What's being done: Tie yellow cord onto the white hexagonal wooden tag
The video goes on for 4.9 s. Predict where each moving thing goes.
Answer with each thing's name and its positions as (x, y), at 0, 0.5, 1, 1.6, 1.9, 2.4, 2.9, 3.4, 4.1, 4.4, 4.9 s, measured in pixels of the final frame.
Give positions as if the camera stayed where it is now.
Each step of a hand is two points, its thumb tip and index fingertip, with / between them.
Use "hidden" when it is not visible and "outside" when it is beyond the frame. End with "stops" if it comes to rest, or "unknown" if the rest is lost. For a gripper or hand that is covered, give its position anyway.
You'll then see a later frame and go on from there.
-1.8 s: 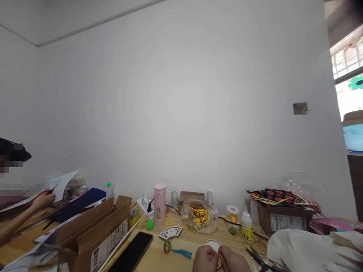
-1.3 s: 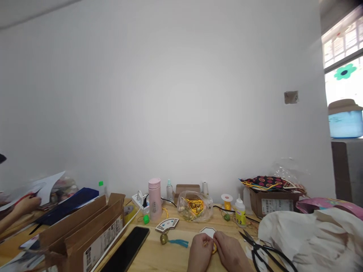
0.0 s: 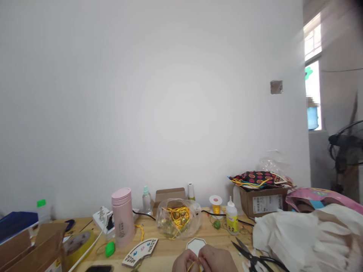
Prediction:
knotted yellow cord: (199, 267) (199, 264) outside (204, 268) (204, 270) outside outside (203, 267) (204, 271) stops
right hand: (203, 257)/(202, 260) (206, 257)/(203, 260) (205, 258)/(204, 266) (207, 255)/(206, 261) (208, 256)/(207, 262) (212, 251)/(212, 259) (225, 234)/(218, 225) (208, 259)/(207, 268) (208, 259)/(205, 269) (208, 261)/(206, 268) (208, 264)/outside

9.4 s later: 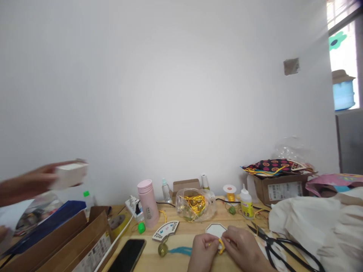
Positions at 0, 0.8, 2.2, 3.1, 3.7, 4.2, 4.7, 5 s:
left hand: (218, 238)/(219, 240) (222, 239)/(225, 235) (222, 239)/(225, 238) (220, 240)/(222, 241) (220, 238)/(224, 238) (222, 238)/(224, 247) (222, 238)/(221, 242) (221, 238)/(220, 241)
right hand: (225, 236)/(223, 243) (225, 234)/(224, 241) (226, 234)/(224, 242) (225, 235)/(225, 244) (220, 235)/(214, 232) (222, 242)/(216, 237) (226, 241)/(225, 246) (224, 242)/(224, 248)

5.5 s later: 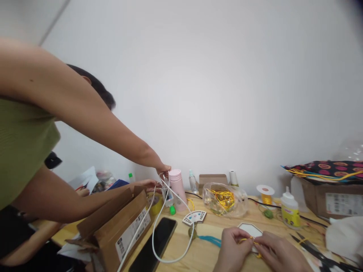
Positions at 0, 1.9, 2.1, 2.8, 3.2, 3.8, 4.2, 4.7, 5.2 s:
knotted yellow cord: (255, 248) (255, 244) (249, 239) (257, 246) (256, 245) (254, 243) (256, 241) (257, 245) (257, 245)
left hand: (253, 240)/(249, 236) (251, 237)/(247, 228) (251, 236)/(248, 229) (256, 240)/(256, 240) (253, 237)/(252, 239) (251, 236)/(250, 237) (255, 239)/(253, 239) (257, 242)/(256, 243) (255, 240)/(254, 243)
right hand: (256, 241)/(253, 248) (349, 228)/outside (257, 237)/(257, 232) (258, 237)/(253, 241) (257, 236)/(253, 241) (266, 224)/(263, 229) (268, 220)/(264, 223) (259, 237)/(253, 241) (261, 234)/(261, 242)

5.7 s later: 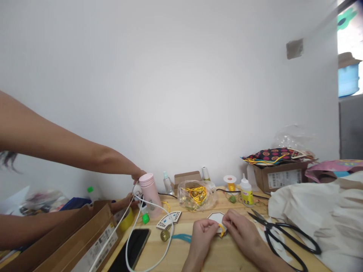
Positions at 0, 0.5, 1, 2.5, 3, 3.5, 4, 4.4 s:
right hand: (226, 220)/(226, 227) (224, 224)/(226, 232) (224, 220)/(225, 227) (226, 217)/(226, 224) (225, 219)/(225, 225) (226, 219)/(226, 225) (223, 224)/(218, 224) (225, 222)/(222, 229)

